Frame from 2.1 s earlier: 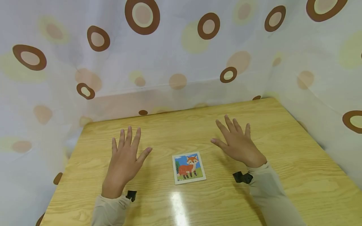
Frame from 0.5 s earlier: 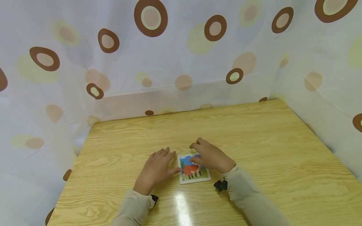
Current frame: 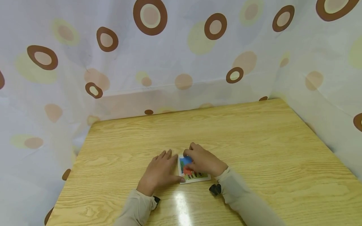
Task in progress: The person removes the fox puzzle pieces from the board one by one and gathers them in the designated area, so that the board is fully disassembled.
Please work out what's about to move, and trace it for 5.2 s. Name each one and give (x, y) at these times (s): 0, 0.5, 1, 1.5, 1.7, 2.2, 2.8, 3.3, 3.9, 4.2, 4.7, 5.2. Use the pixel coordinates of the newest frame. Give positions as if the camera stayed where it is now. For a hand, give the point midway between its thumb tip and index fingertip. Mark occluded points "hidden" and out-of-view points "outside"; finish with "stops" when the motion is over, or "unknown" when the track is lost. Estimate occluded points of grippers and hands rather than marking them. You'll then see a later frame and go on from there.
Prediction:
blue and green treetop puzzle piece: (184, 161) (184, 161) (184, 161) (184, 159) (183, 159) (186, 157) (204, 143) (208, 145) stops
right hand: (188, 160) (187, 161) (187, 160) (187, 158) (186, 156) (187, 154) (206, 142) (210, 141) (211, 142) (211, 143) (207, 142) (195, 149)

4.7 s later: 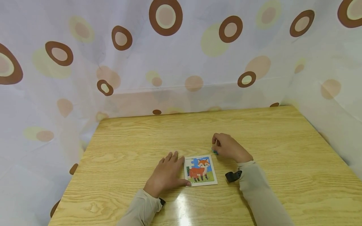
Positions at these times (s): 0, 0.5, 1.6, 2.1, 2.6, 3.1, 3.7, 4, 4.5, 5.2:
blue sky puzzle piece with fox ear: (199, 162) (199, 162) (199, 162) (195, 162) (196, 161) (197, 160) (198, 155) (198, 150) (207, 147) (230, 148)
right hand: (215, 145) (203, 151) (193, 162) (195, 162) (196, 162) (196, 161) (196, 154) (197, 148) (208, 147) (229, 148)

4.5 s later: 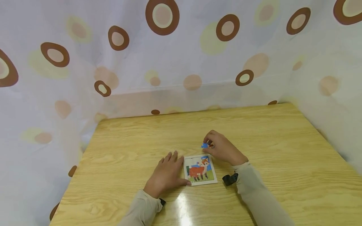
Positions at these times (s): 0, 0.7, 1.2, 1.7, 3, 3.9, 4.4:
blue sky puzzle piece with fox ear: (206, 146) (230, 146) stops
right hand: (207, 146) (228, 147) (228, 147) (228, 148) (207, 155) (205, 161) (205, 161)

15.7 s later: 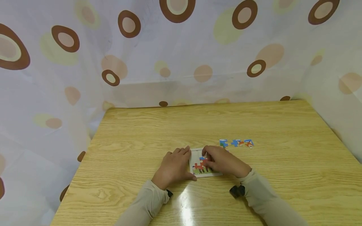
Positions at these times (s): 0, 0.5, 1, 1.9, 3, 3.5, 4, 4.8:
orange fox body puzzle piece: (204, 161) (204, 161) (205, 160) (223, 154) (241, 154) (240, 154) (239, 154) hidden
right hand: (206, 158) (206, 157) (208, 154) (224, 148) (242, 149) (242, 148) (241, 149) (221, 152)

